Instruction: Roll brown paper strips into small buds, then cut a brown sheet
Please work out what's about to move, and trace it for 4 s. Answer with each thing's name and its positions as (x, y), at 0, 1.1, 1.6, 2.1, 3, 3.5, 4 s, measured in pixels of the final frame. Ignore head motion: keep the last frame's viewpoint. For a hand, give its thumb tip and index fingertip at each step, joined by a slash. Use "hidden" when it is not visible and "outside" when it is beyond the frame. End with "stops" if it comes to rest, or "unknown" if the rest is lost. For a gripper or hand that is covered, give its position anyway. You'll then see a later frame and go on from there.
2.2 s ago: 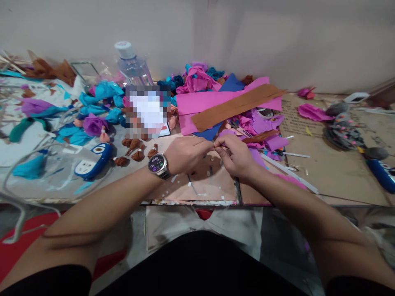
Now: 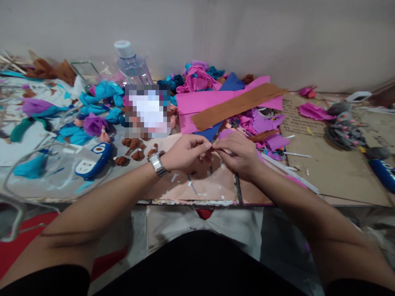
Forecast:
left hand: (216, 146)/(212, 154) (211, 148)/(213, 147) (214, 149)/(214, 149) (219, 150)/(210, 160) (218, 148)/(213, 163) (218, 150)/(211, 162) (216, 152)/(210, 157)

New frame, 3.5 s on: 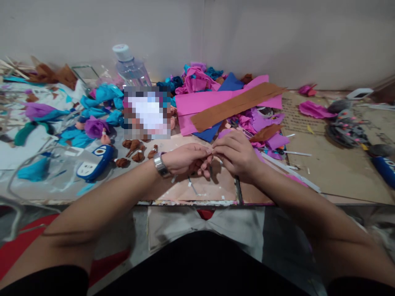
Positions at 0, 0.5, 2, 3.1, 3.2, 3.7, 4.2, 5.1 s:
left hand: (217, 150)/(211, 162) (216, 152)/(209, 158) (216, 151)/(211, 161) (213, 152)/(213, 151) (212, 151)/(214, 150) (213, 149)/(212, 149) (215, 148)/(211, 153) (212, 149)/(215, 149)

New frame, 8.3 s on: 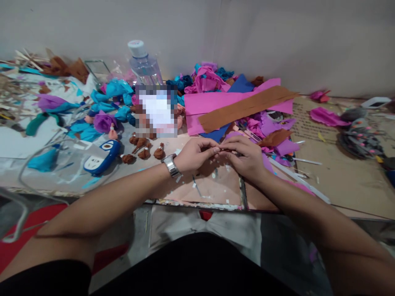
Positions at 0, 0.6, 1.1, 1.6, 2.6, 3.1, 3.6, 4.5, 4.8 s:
small brown paper bud: (223, 150) (224, 151) (225, 151) (226, 151) (228, 150) (230, 150) stops
left hand: (223, 149)/(220, 154) (225, 148)/(220, 156) (226, 149)/(221, 154) (223, 150)/(220, 155) (222, 149)/(221, 147) (221, 149)/(219, 148) (221, 148)/(222, 147) stops

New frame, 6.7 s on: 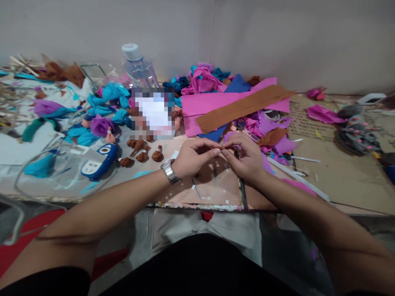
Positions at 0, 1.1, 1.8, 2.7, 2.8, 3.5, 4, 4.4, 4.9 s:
small brown paper bud: (231, 149) (229, 149) (230, 151) (230, 150) (230, 150) (228, 149) (228, 151) (226, 150) (221, 149)

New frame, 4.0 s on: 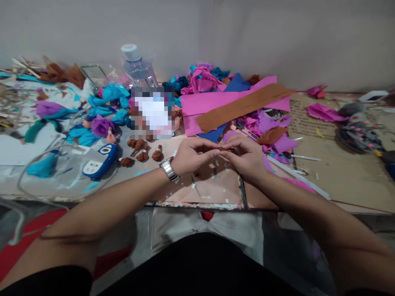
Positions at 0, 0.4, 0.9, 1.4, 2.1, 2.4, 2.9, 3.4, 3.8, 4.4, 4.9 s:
left hand: (222, 153)/(220, 148) (221, 149)/(220, 148) (219, 147)/(219, 146) (220, 149)/(222, 151) (223, 150)/(220, 152) (222, 150)/(219, 153) (223, 151)/(218, 153) (224, 152)/(218, 156) (224, 152)/(217, 156) (221, 153)/(215, 157) (224, 153)/(219, 156)
right hand: (220, 153)/(223, 150) (219, 152)/(222, 149) (222, 151)/(224, 152) (221, 153)/(222, 145) (220, 153)/(217, 148) (219, 154)/(215, 148) (218, 154)/(216, 149) (219, 155)/(218, 149) stops

